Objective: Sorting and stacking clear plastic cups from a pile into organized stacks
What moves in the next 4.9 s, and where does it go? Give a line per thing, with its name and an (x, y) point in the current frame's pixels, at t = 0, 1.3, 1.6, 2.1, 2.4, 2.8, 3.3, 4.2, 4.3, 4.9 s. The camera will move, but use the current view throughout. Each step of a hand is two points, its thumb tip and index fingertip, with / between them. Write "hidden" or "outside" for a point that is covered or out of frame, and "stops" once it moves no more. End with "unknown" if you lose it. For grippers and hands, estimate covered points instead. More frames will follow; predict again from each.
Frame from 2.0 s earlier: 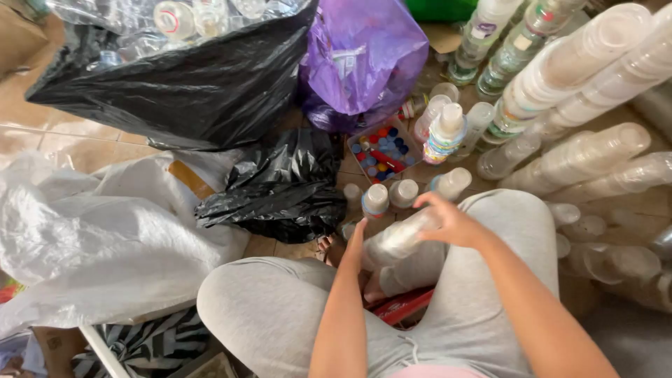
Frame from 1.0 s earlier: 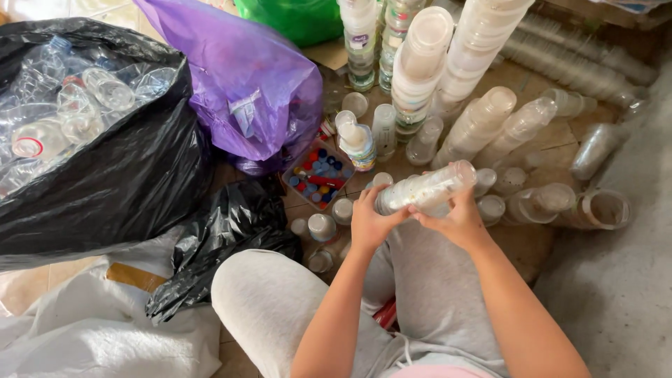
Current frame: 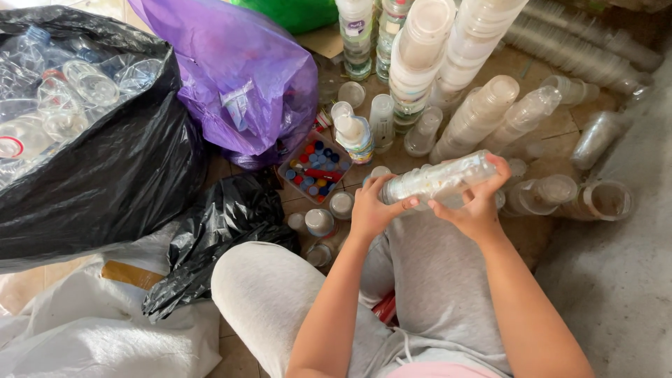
stack of clear plastic cups: (438, 180) (410, 183) (412, 183) (416, 187) (421, 191) (425, 191) (435, 196) (443, 190) (440, 190) (387, 180)
left hand: (420, 202)/(398, 178) (406, 197)/(383, 179) (409, 199)/(385, 179) (415, 204)/(390, 183) (417, 207)/(393, 185) (422, 209)/(396, 182) (423, 217)/(403, 177) (422, 210)/(410, 170) (407, 198)/(378, 157) (400, 205)/(313, 170)
right hand: (425, 205)/(489, 156) (471, 199)/(492, 165) (466, 202)/(491, 168) (473, 195)/(476, 173) (475, 197)/(473, 180) (468, 191)/(476, 163) (452, 199)/(472, 171) (481, 192)/(490, 165) (493, 188)/(498, 165) (457, 195)/(456, 184)

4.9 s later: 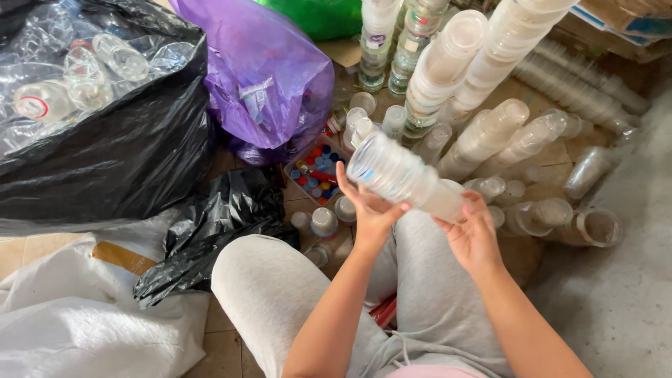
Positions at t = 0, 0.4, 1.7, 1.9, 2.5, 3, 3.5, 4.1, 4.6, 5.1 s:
stack of clear plastic cups: (404, 181) (389, 193) (306, 177) (321, 179) (327, 181) (347, 176) (333, 179) (336, 178) (343, 176) (346, 173)
clear plastic cup: hidden hidden (516, 188) (492, 185) (472, 189) (476, 188) stops
left hand: (417, 204)/(335, 164) (418, 215)/(348, 156) (308, 178)/(266, 172) (331, 172)/(277, 175) (342, 172)/(283, 172) (348, 176)/(305, 156) (335, 166)/(283, 168) (337, 167)/(291, 160) (345, 166)/(296, 158) (363, 179)/(310, 159)
right hand: (467, 203)/(467, 193) (400, 225)/(410, 176) (513, 194)/(520, 172) (489, 194)/(495, 175) (464, 182)/(468, 185) (470, 165)/(480, 153) (368, 200)/(366, 181) (364, 216)/(374, 181) (354, 217)/(368, 164) (357, 216)/(367, 171)

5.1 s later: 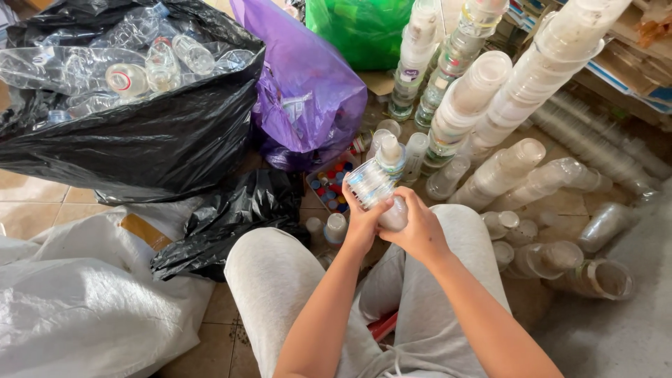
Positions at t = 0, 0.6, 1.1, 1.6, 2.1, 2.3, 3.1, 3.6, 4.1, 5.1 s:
stack of clear plastic cups: (376, 193) (371, 199) (322, 190) (324, 189) (323, 192) (320, 193) (355, 199) (311, 190) (318, 190) (364, 200)
clear plastic cup: hidden hidden (479, 230) (541, 237) (491, 224) (485, 228) (492, 225) (492, 225) hidden hidden
clear plastic cup: hidden hidden hidden hidden hidden hidden hidden (436, 204) (511, 224) (503, 220)
left hand: (392, 200)/(344, 176) (386, 201)/(347, 179) (317, 183)/(286, 173) (318, 188)/(309, 169) (321, 184)/(286, 181) (319, 185)/(285, 186) (357, 195)/(320, 180) (308, 182)/(271, 186) (319, 182)/(278, 186) (364, 199)/(333, 183)
right hand: (380, 235)/(396, 195) (373, 242)/(390, 205) (469, 224)/(494, 211) (548, 235)/(562, 238) (476, 220)/(486, 217) (480, 223)/(484, 223) (387, 229)/(395, 197) (449, 226)/(464, 207) (509, 235)/(520, 209) (452, 217)/(446, 210)

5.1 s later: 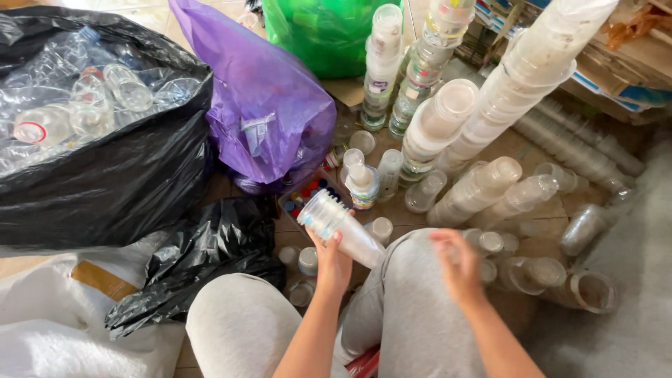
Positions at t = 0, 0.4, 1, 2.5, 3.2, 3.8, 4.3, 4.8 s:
stack of clear plastic cups: (340, 229) (358, 237) (361, 240) (320, 227) (330, 231) (361, 236) stops
clear plastic cup: hidden hidden hidden (541, 253) (478, 243) (485, 250) stops
left hand: (340, 230)/(307, 211) (349, 236)/(324, 212) (364, 247)/(328, 214) (312, 230)/(280, 214) (331, 227)/(292, 218) (360, 233)/(324, 216) (355, 231)/(329, 215) (357, 237)/(328, 209)
right hand: (434, 241)/(428, 233) (379, 267)/(378, 243) (393, 259)/(392, 224) (550, 257)/(553, 242) (468, 235)/(473, 237) (412, 251)/(413, 224) (388, 253)/(381, 233) (387, 261)/(388, 234)

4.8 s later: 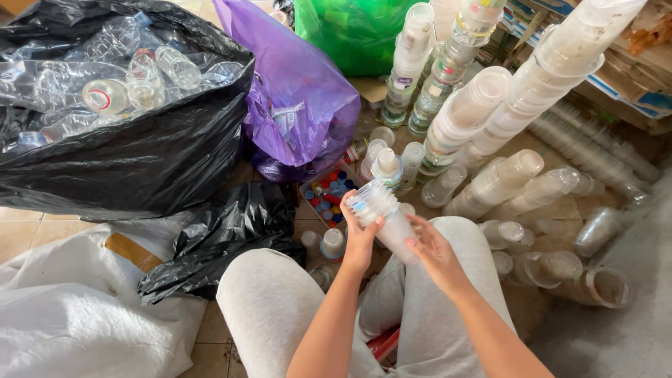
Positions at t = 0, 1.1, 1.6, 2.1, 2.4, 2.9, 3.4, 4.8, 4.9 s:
stack of clear plastic cups: (385, 220) (393, 222) (345, 210) (322, 203) (324, 205) (323, 207) (322, 208) (330, 204) (326, 202)
clear plastic cup: hidden hidden (401, 252) (543, 232) (546, 252) (541, 245) (491, 234) stops
left hand: (382, 215)/(352, 191) (420, 231)/(376, 200) (338, 199)/(309, 195) (309, 200)/(296, 183) (310, 201)/(297, 188) (310, 203)/(292, 194) (313, 197)/(288, 197) (325, 201)/(302, 192) (319, 194)/(298, 186)
right hand: (409, 240)/(408, 216) (394, 247)/(416, 218) (387, 268)/(409, 237) (572, 223)/(553, 221) (578, 239)/(545, 238) (526, 239)/(550, 238) (488, 232)/(491, 235) (371, 247)/(384, 215) (377, 249)/(389, 216)

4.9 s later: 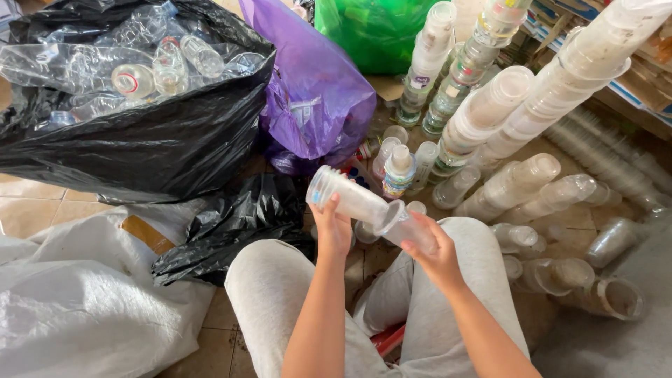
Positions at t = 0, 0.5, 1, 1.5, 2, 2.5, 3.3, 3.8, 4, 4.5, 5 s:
stack of clear plastic cups: (346, 196) (337, 195) (340, 196) (351, 201) (360, 204) (399, 214) (329, 196) (335, 196) (335, 196) (337, 199) (382, 213)
clear plastic cup: (407, 230) (570, 217) (515, 237) (508, 234) (515, 234) (524, 235) (524, 235) (524, 235) (524, 235) hidden hidden
clear plastic cup: hidden hidden hidden hidden hidden hidden (465, 225) (571, 234) (570, 233) (512, 233) (529, 235)
left hand: (340, 188)/(319, 179) (326, 196)/(312, 180) (328, 192)/(313, 184) (343, 194)/(323, 186) (351, 198)/(332, 190) (383, 205)/(369, 202) (308, 182)/(300, 180) (316, 192)/(310, 181) (317, 193)/(310, 182) (318, 189)/(310, 186) (375, 200)/(357, 199)
right hand: (395, 245)/(409, 214) (580, 226)/(616, 220) (505, 235)/(526, 216) (497, 228)/(509, 209) (498, 229)/(511, 209) (409, 232)/(415, 213) (481, 235)/(478, 220) (580, 244)/(600, 234) (568, 243)/(609, 234) (502, 239)/(520, 217) (484, 214)/(487, 209)

